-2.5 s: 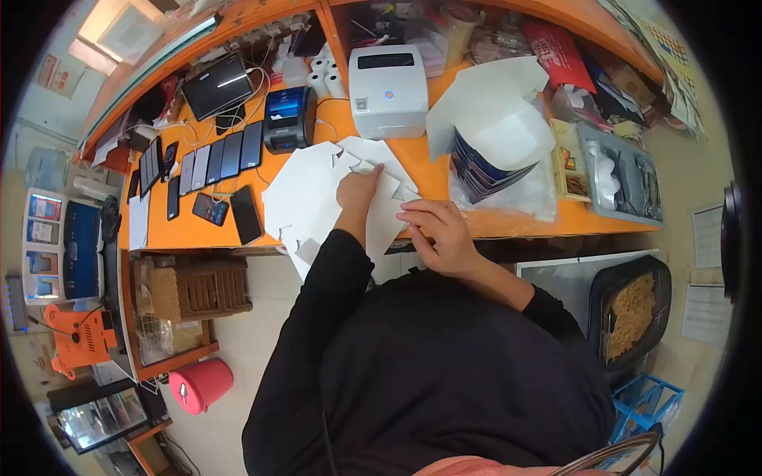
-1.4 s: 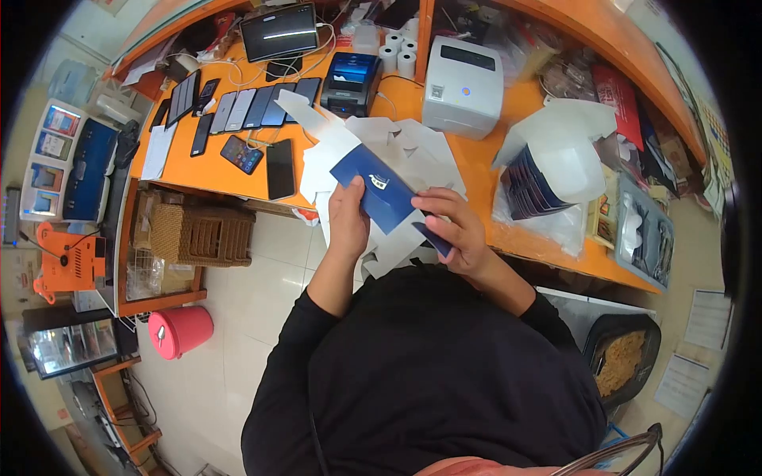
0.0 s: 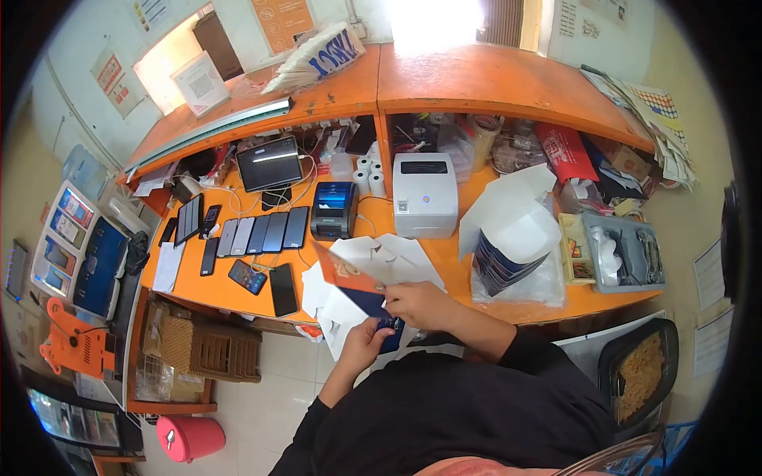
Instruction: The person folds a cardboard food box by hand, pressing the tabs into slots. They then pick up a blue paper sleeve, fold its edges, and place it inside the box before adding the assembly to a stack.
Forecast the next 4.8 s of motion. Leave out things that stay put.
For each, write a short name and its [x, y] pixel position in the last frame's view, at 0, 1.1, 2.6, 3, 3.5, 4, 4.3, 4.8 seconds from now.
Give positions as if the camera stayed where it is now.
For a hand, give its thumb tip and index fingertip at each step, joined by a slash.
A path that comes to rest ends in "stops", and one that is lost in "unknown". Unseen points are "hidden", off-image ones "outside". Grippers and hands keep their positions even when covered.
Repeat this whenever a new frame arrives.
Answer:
blue and orange cardboard food box: [360, 295] [338, 287] [333, 287] [380, 293] [366, 290] [379, 294] [373, 307] [383, 312]
left hand: [390, 328]/[389, 320] [346, 295]/[346, 279] [376, 312]/[374, 298] [381, 327]/[379, 316] [374, 322]/[368, 295] [385, 331]/[379, 305] [407, 338]/[358, 302] [411, 339]/[354, 317]
right hand: [394, 315]/[396, 311] [384, 303]/[385, 272] [382, 325]/[370, 310] [398, 313]/[399, 302] [399, 310]/[406, 307] [384, 325]/[385, 311] [376, 305]/[371, 293] [383, 310]/[378, 312]

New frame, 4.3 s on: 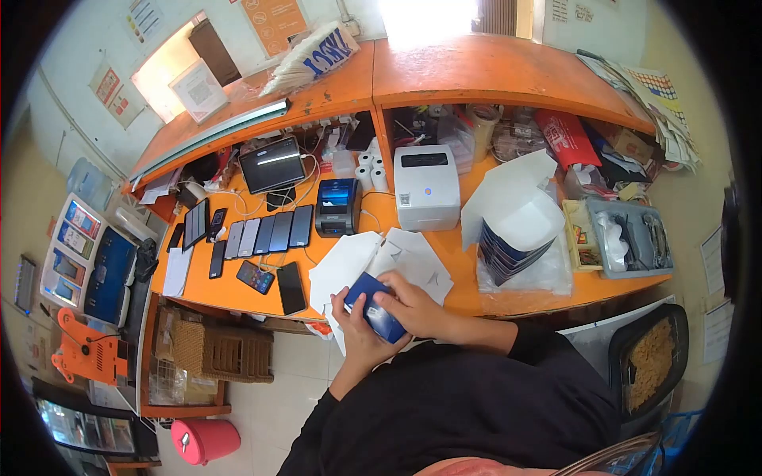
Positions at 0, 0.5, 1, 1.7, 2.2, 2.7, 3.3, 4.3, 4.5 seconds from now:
blue and orange cardboard food box: [376, 300] [385, 303] [580, 178] [523, 199] [525, 206] [524, 201] stops
blue and orange cardboard food box: hidden hidden [370, 279] [370, 279] [370, 279] [370, 284] [369, 288] [347, 281] [357, 286]
left hand: [412, 330]/[361, 295] [416, 330]/[356, 309] [460, 284]/[457, 249] [516, 267]/[515, 253] [505, 263]/[512, 257] [415, 256]/[397, 248] [413, 259]/[393, 254] [359, 276]/[361, 269] [349, 279]/[353, 268]
right hand: [379, 297]/[374, 286] [385, 301]/[381, 304] [616, 182]/[605, 166] [510, 235]/[512, 231] [495, 237]/[508, 245] [507, 250]/[511, 233] [460, 287]/[454, 269] [414, 302]/[410, 274] [408, 325]/[394, 307]

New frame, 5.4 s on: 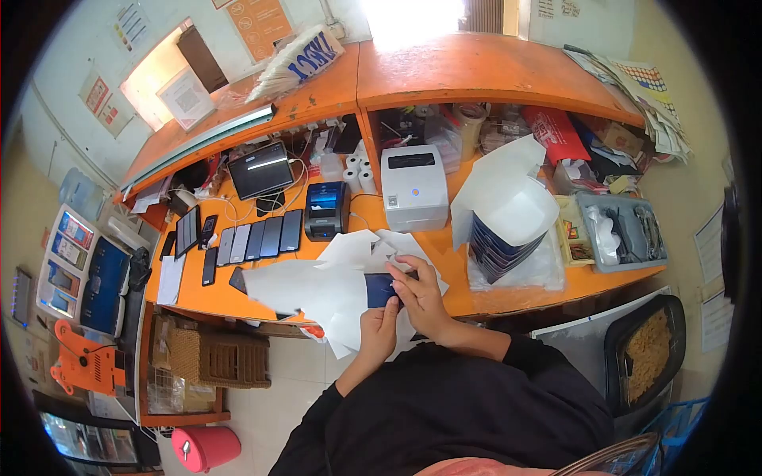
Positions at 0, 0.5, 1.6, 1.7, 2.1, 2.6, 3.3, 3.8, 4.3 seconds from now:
blue and orange cardboard food box: [339, 295] [357, 298] [352, 292] [351, 293] [354, 294] [375, 295] [362, 278] [361, 307] [338, 273]
left hand: [392, 301]/[402, 306] [368, 294]/[382, 291] [363, 290]/[375, 284] [363, 292]/[377, 286] [372, 295]/[388, 291] [389, 318]/[394, 314] [400, 315]/[391, 310] [304, 278]/[325, 265] [345, 284]/[347, 271]
right hand: [395, 286]/[388, 267] [389, 315]/[378, 298] [392, 295]/[387, 278] [384, 306]/[377, 290] [386, 306]/[379, 286] [408, 273]/[398, 250] [399, 307]/[395, 293] [409, 288]/[414, 249] [392, 284]/[395, 264]

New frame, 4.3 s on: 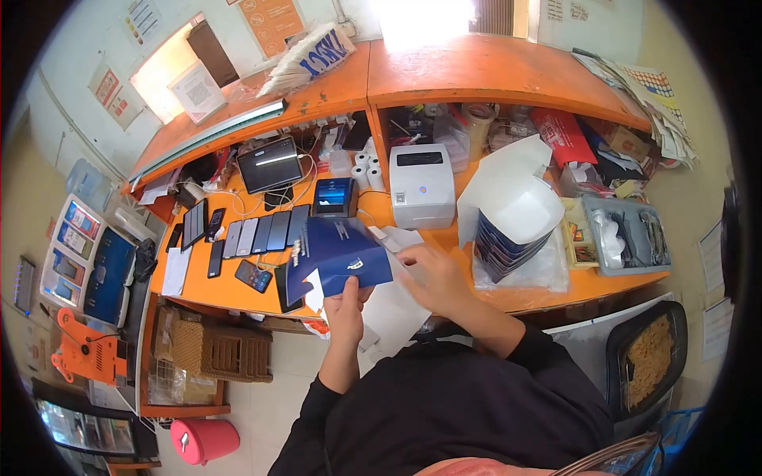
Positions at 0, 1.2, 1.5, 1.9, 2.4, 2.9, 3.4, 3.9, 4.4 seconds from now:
blue and orange cardboard food box: [345, 264] [357, 247] [376, 265] [366, 270] [388, 294] [397, 290] [517, 223] [518, 183] [519, 194]
left hand: [351, 276]/[353, 264] [377, 297]/[376, 279] [381, 303]/[390, 286] [381, 304]/[383, 273] [419, 327]/[379, 283] [425, 319]/[399, 286] [454, 279]/[413, 260] [512, 258]/[514, 240] [508, 257]/[509, 248]
right hand: [398, 278]/[402, 258] [401, 288]/[393, 274] [399, 303]/[400, 286] [393, 316]/[396, 308] [393, 288]/[386, 284] [394, 289]/[387, 295] [549, 252]/[536, 238] [507, 211]/[512, 199] [499, 227]/[502, 228]

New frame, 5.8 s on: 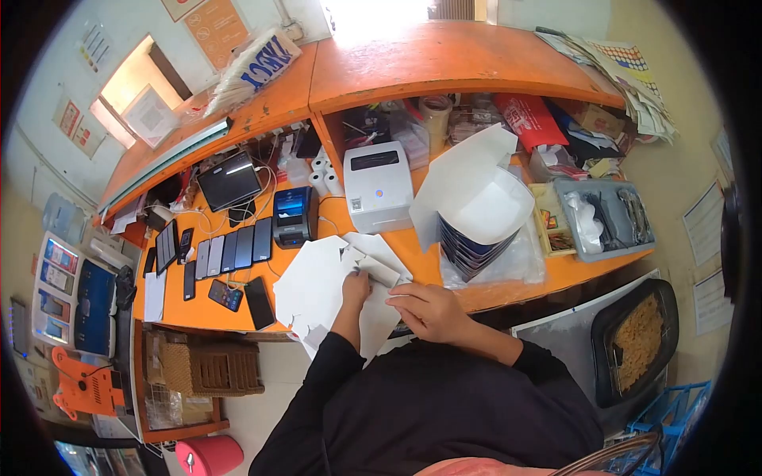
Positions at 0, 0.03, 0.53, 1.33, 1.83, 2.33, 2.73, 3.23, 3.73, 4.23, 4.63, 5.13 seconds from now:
blue and orange cardboard food box: [333, 292] [333, 291] [306, 289] [291, 300] [295, 282] [338, 313] [312, 291] [314, 333] [272, 279] [262, 304] [281, 290] [309, 300]
left hand: [370, 273]/[365, 278] [368, 274]/[366, 280] [309, 284]/[321, 279] [328, 300]/[345, 301] [342, 311]/[347, 299] [357, 328]/[357, 327] [365, 329]/[351, 324] [266, 296]/[271, 284] [301, 293]/[298, 278] [309, 307]/[306, 295] [332, 312]/[334, 300] [328, 320]/[325, 295]
right hand: [403, 309]/[394, 300] [402, 309]/[394, 299] [361, 327]/[345, 308] [347, 320]/[337, 301] [362, 304]/[351, 272] [359, 301]/[359, 297] [351, 310]/[355, 287] [374, 298]/[360, 262] [344, 283]/[343, 269] [341, 308]/[338, 310] [339, 320]/[333, 311] [346, 299]/[346, 294]

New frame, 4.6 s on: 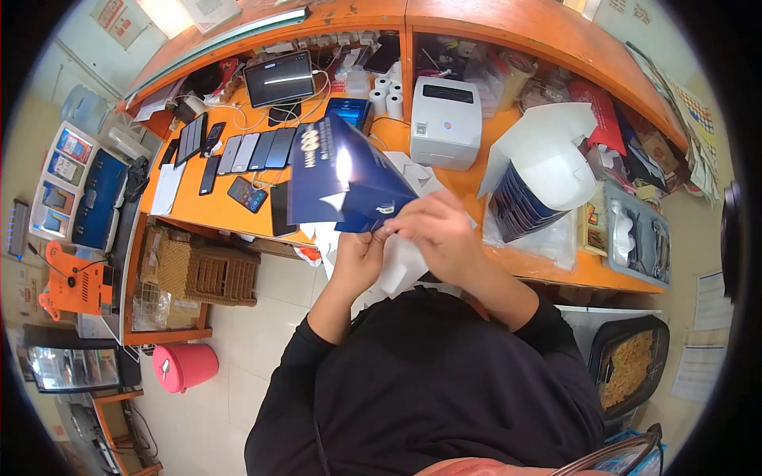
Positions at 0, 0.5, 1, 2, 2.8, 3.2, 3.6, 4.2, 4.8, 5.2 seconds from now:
blue and orange cardboard food box: [348, 184] [376, 204] [393, 218] [646, 170] [543, 154] stops
blue and orange cardboard food box: hidden hidden hidden [378, 205] [378, 205] [378, 205] [377, 213] [367, 213] [374, 222] [363, 219]
left hand: [389, 227]/[394, 214] [378, 236]/[386, 206] [393, 233]/[395, 188] [514, 223]/[519, 174] [528, 220]/[533, 212] [501, 208]/[499, 197] [447, 196]/[417, 189] [414, 224]/[416, 231] [375, 221]/[380, 219] [350, 213]/[358, 200]
right hand: [402, 236]/[399, 224] [414, 215]/[419, 209] [392, 238]/[397, 233] [689, 221]/[690, 163] [524, 181]/[530, 177] [523, 195]/[533, 186] [535, 200]/[546, 173] [423, 239]/[423, 223] [428, 240]/[427, 230] [402, 285]/[380, 240]

